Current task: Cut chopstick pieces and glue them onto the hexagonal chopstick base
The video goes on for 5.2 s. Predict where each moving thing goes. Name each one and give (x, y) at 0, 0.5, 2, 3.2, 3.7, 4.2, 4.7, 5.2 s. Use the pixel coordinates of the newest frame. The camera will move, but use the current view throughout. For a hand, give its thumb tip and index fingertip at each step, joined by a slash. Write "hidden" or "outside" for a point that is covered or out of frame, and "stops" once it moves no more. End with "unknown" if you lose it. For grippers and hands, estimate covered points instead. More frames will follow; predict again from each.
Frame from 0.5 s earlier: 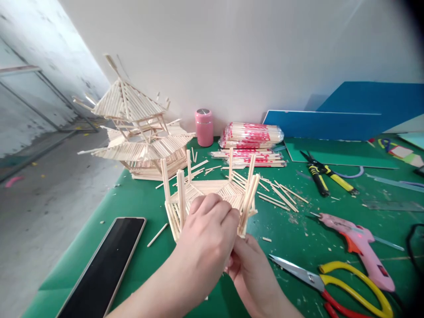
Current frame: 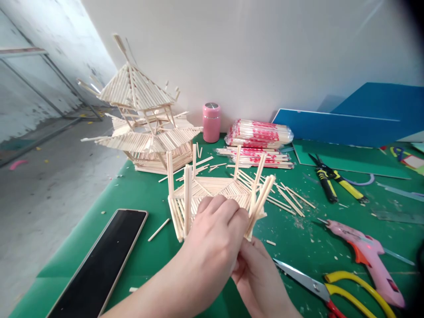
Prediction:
hexagonal chopstick base: (215, 196) (213, 195) (215, 202) (215, 204) (215, 203) (214, 209) stops
left hand: (242, 226)/(247, 232) (246, 228)/(247, 234) (244, 246)/(245, 249) (244, 244)/(247, 255) (246, 247)/(254, 236) unknown

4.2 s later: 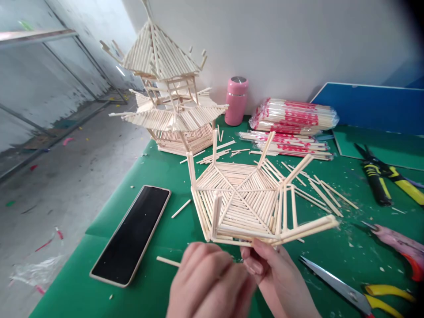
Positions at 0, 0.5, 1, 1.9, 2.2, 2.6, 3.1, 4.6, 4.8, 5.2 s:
hexagonal chopstick base: (237, 194) (238, 195) (238, 193) (241, 199) (240, 211) (242, 214) stops
right hand: (255, 237)/(251, 246) (255, 238)/(251, 240) (255, 238)/(252, 240) (255, 245)/(255, 251) (260, 272)/(255, 267) (263, 317)/(251, 291) outside (289, 284)/(278, 269) (287, 281)/(277, 271) (288, 277)/(277, 269)

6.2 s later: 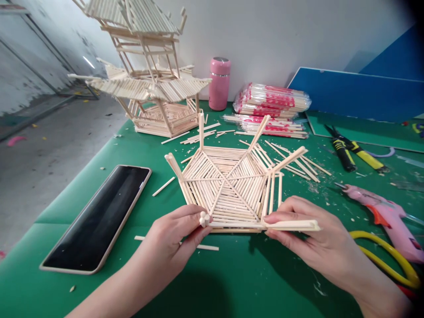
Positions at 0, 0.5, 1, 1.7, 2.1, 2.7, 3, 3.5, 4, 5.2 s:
hexagonal chopstick base: (225, 183) (225, 183) (226, 183) (224, 184) (228, 187) (228, 187) (228, 187) (228, 187) (233, 180) (230, 173)
long chopstick piece: (199, 246) (199, 246) (199, 246) (199, 246) (199, 246) (183, 247) (192, 265) (225, 265) (219, 227) (236, 273)
left hand: (209, 223)/(215, 230) (207, 225)/(215, 232) (206, 228)/(214, 231) (207, 227)/(215, 231) (179, 236)/(187, 223) (159, 262)/(174, 256) (158, 285)/(181, 272) (211, 286)/(215, 279) (210, 238)/(210, 234) (251, 254)/(247, 254)
right hand: (275, 232)/(266, 224) (275, 232)/(265, 224) (275, 233)/(264, 220) (274, 232)/(263, 223) (298, 236)/(302, 196) outside/(240, 300) (300, 314)/outside (342, 262)/(350, 234) (271, 228)/(266, 226) (310, 170)/(306, 164)

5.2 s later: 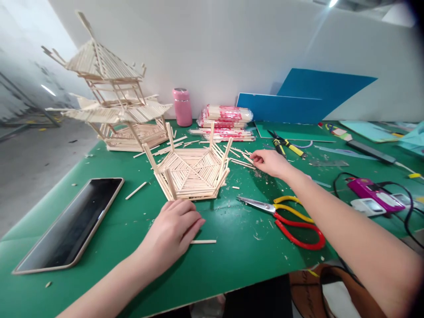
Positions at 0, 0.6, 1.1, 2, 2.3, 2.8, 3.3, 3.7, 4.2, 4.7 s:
long chopstick piece: (195, 242) (179, 243) (178, 243) (179, 247) (177, 245) (186, 242) stops
medium chopstick piece: hidden hidden (249, 143) (273, 125) (257, 134) (198, 206) (197, 199) (196, 196) stops
left hand: (201, 220)/(203, 225) (203, 226)/(205, 230) (202, 225)/(203, 232) (201, 226)/(200, 235) (195, 227)/(199, 231) (183, 210)/(185, 218) (191, 198)/(192, 205) (191, 192)/(192, 200) (193, 192)/(194, 199) (194, 194)/(195, 200)
right hand: (253, 163)/(251, 159) (244, 163)/(243, 159) (250, 151)/(253, 155) (270, 132)/(270, 131) (263, 159)/(255, 156) (205, 209)/(202, 206) (215, 199)/(213, 203) (226, 191)/(223, 191) (222, 198)/(227, 211) (216, 203)/(225, 216)

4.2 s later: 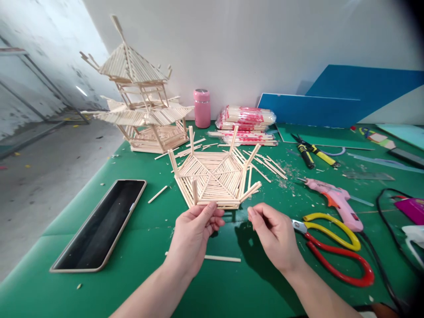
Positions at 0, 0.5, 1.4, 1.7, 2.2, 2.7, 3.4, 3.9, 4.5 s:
medium chopstick piece: (224, 207) (224, 207) (226, 207) (226, 208) (226, 209) (224, 231) (228, 240) (224, 241) (221, 236)
left hand: (220, 203)/(219, 210) (221, 206)/(220, 211) (225, 205)/(222, 209) (223, 207)/(221, 209) (223, 208)/(223, 214) (228, 233)/(230, 232) (208, 262)/(222, 243) (207, 265)/(218, 244) (244, 286)/(255, 266)
right hand: (250, 212)/(256, 227) (243, 217)/(253, 232) (241, 253)/(250, 255) (232, 251)/(241, 253) (272, 250)/(268, 247) (241, 242)/(232, 237) (327, 189)/(349, 166) (256, 191)/(255, 195) (285, 244)/(279, 241)

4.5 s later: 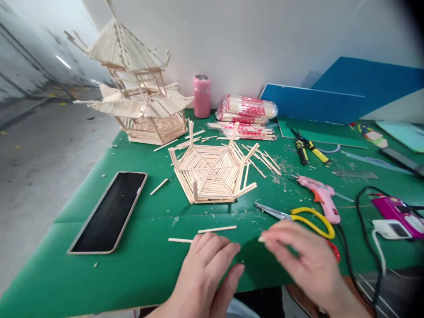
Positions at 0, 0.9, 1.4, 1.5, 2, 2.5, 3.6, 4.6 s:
red and yellow scissors: (293, 219) (293, 219) (292, 221) (293, 220) (309, 243) (272, 247) (263, 257) (257, 265)
medium chopstick piece: (217, 230) (229, 228) (232, 226) (232, 226) (234, 224) (228, 223) (237, 220) (232, 226)
short chopstick piece: (262, 239) (232, 227) (232, 224) (232, 223) (234, 220) (228, 220) (237, 220) (231, 225)
left hand: (235, 269)/(245, 255) (230, 233)/(233, 237) (232, 229)/(233, 244) (231, 229)/(232, 242) (236, 224)/(237, 231) (229, 223)/(236, 228) (233, 226)/(241, 228) (232, 235)/(240, 220)
right hand: (272, 238)/(266, 236) (314, 218)/(316, 203) (307, 222)/(301, 216) (308, 223)/(302, 218) (320, 255)/(304, 236) (277, 269)/(266, 248) (275, 291)/(253, 262) (255, 285)/(250, 278)

